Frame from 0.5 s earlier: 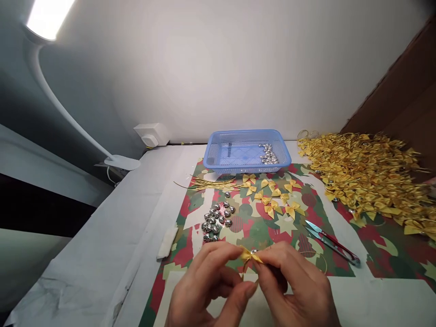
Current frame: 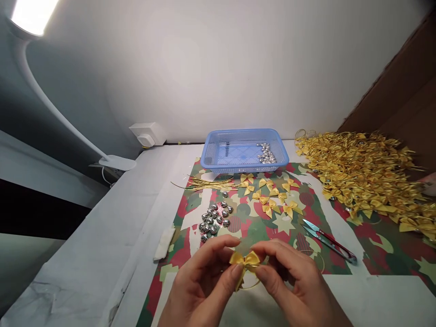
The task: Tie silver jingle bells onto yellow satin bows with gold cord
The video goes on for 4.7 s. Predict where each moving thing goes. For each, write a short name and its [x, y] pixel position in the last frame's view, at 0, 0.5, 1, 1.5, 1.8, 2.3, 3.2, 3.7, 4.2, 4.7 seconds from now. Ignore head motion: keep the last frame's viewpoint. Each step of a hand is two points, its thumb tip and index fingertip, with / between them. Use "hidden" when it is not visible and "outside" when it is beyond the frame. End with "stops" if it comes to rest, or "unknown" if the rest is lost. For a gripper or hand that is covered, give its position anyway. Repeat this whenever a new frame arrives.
yellow satin bow with bell and gold cord: [245, 263] [237, 256] [235, 253] [237, 252] [238, 261] [240, 261] [241, 268] [241, 253] [242, 269] [248, 269]
left hand: [242, 264]/[241, 244] [232, 268]/[247, 279] [238, 263]/[249, 275] [239, 260]/[243, 276] [234, 257]/[240, 270] [238, 258]/[239, 274] [238, 254]/[236, 274] [239, 265]/[244, 275] [236, 258]/[235, 279] [232, 252]/[231, 262]
right hand: [257, 266]/[250, 266] [264, 257]/[258, 263] [254, 268]/[257, 288] [258, 275]/[240, 261] [255, 261]/[245, 269] [257, 263]/[245, 266] [257, 266]/[250, 280] [253, 269]/[239, 266] [260, 255]/[260, 270] [302, 235]/[302, 244]

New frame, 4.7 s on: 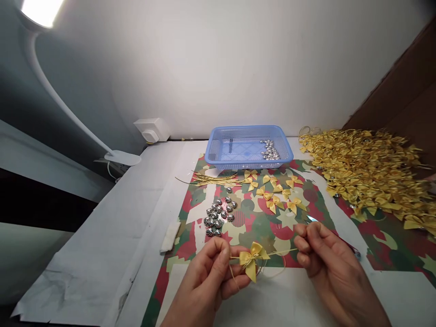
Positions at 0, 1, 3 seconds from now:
yellow satin bow with bell and gold cord: [253, 260] [239, 262] [260, 257]
left hand: [237, 243]/[236, 254] [207, 253]/[208, 232] [242, 249]/[240, 260]
right hand: [306, 228]/[305, 237] [273, 251]/[257, 244] [281, 243]/[274, 255]

